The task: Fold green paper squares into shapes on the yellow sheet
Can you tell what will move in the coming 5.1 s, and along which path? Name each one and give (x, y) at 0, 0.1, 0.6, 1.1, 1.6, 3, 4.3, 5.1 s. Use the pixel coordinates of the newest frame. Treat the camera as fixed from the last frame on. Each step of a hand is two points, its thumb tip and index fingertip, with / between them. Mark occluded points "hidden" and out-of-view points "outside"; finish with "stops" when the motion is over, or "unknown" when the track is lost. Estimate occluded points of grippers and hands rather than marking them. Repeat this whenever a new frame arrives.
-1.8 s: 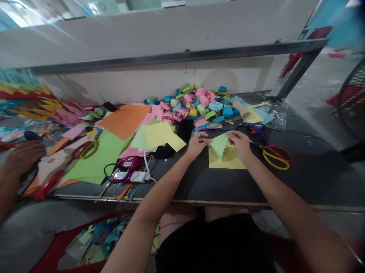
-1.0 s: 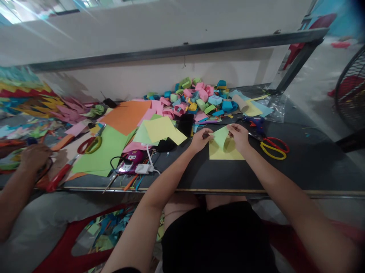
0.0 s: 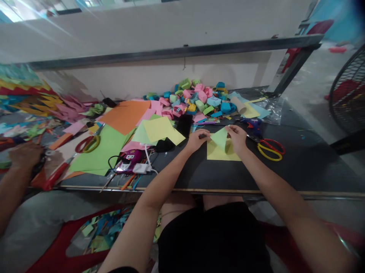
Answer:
folded light green paper triangle: (220, 137) (220, 137) (223, 141) (223, 140) (222, 137) (214, 132) stops
left hand: (210, 137)/(209, 137) (211, 137)/(210, 137) (213, 139)/(211, 138) (215, 138)/(212, 138) (215, 135)/(211, 137) (208, 130)/(208, 128) (205, 127)/(201, 133) (207, 129)/(206, 129)
right hand: (224, 125)/(228, 127) (224, 125)/(228, 127) (222, 127)/(227, 128) (222, 127)/(225, 129) (226, 124)/(229, 126) (224, 128)/(227, 127) (220, 129)/(221, 130) (223, 126)/(225, 127)

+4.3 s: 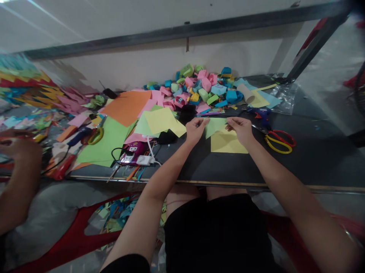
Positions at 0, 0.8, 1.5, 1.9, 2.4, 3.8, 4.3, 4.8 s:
folded light green paper triangle: (214, 125) (217, 125) (214, 125) (212, 125) (217, 121) (218, 121) (226, 127) (226, 126)
left hand: (209, 118)/(204, 125) (211, 120)/(210, 120) (209, 118)/(207, 118) (206, 117)/(206, 119) (209, 119)/(209, 118) (209, 123)/(208, 124) (213, 129)/(214, 131) (222, 134)/(219, 130)
right hand: (225, 120)/(226, 121) (228, 117)/(230, 118) (226, 119)/(227, 121) (224, 119)/(226, 120) (230, 115)/(230, 116) (226, 120)/(225, 121) (229, 117)/(229, 118) (232, 113)/(232, 115)

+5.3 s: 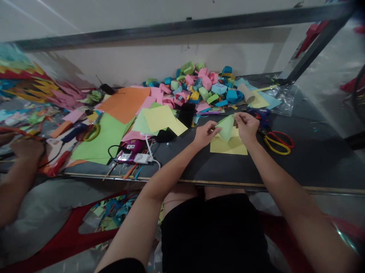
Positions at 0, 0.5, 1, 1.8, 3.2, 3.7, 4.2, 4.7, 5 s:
folded light green paper triangle: (226, 127) (223, 124) (222, 124) (221, 124) (219, 125) (222, 128) (222, 133) (221, 129) (220, 127)
left hand: (221, 128)/(216, 128) (217, 123)/(215, 121) (214, 121)/(211, 119) (213, 119)/(211, 115) (217, 123)/(213, 127) (221, 130)/(214, 133) (216, 133)/(208, 138) (212, 136)/(208, 138) (211, 133)/(207, 135)
right hand: (234, 113)/(234, 115) (233, 112)/(233, 114) (234, 113)/(233, 114) (232, 113)/(231, 115) (229, 114)/(231, 113) (217, 127)/(227, 126) (219, 133)/(231, 136) (227, 135)/(227, 131) (225, 133)/(226, 133)

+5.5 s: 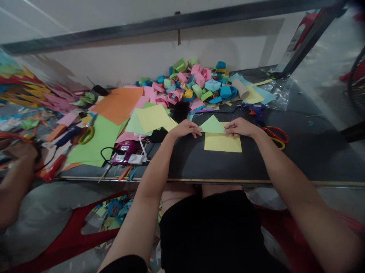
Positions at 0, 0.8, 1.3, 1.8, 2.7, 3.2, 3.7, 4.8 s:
folded light green paper triangle: (213, 126) (211, 130) (210, 131) (212, 110) (218, 109) (223, 108) (223, 109) (220, 111)
left hand: (203, 131)/(200, 133) (210, 125)/(201, 131) (207, 132)/(192, 129) (213, 113)/(203, 122) (204, 102)/(204, 110) (220, 121)/(216, 125) (205, 110)/(205, 114) (197, 109)/(197, 112)
right hand: (223, 134)/(224, 133) (224, 136)/(224, 135) (221, 136)/(222, 129) (229, 113)/(231, 105) (216, 121)/(218, 131) (219, 121)/(221, 130) (220, 121)/(224, 130) (216, 126)/(221, 134)

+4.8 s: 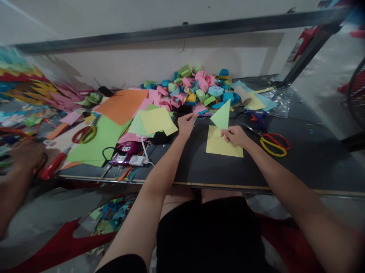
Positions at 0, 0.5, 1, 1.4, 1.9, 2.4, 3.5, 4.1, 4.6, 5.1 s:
folded light green paper triangle: (222, 116) (220, 120) (221, 125) (217, 128) (220, 128) (220, 126) (219, 128) (220, 120) (223, 123) (223, 123)
left hand: (200, 113)/(200, 116) (215, 126)/(215, 121) (218, 131)/(219, 127) (218, 132)/(221, 130) (216, 132)/(220, 132) (213, 127)/(216, 125) (215, 130)/(219, 129) (215, 127)/(216, 124) (218, 127)/(217, 120) (218, 123)/(217, 127)
right hand: (218, 131)/(222, 139) (223, 129)/(230, 137) (230, 121)/(230, 119) (224, 130)/(225, 130) (228, 131)/(228, 132) (235, 126)/(235, 127) (230, 129)/(229, 129) (235, 117)/(232, 122) (224, 122)/(227, 123) (220, 127)/(223, 129)

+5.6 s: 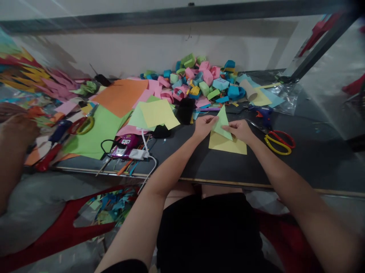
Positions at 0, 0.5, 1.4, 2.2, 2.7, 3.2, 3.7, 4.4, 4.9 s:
folded light green paper triangle: (222, 124) (220, 129) (218, 133) (226, 122) (225, 121) (225, 121) (226, 122) (221, 117) (222, 117)
left hand: (218, 116)/(216, 121) (218, 114)/(213, 125) (216, 111)/(217, 116) (224, 117)/(219, 129) (220, 115)/(218, 121) (220, 117)/(219, 122) (221, 117)/(218, 123) (213, 113)/(214, 118) (214, 113)/(214, 119)
right hand: (220, 128)/(223, 131) (218, 132)/(225, 137) (217, 135)/(226, 138) (228, 118)/(229, 123) (227, 118)/(228, 123) (235, 113)/(231, 123) (234, 114)/(231, 125) (232, 116)/(228, 127) (230, 117)/(229, 130)

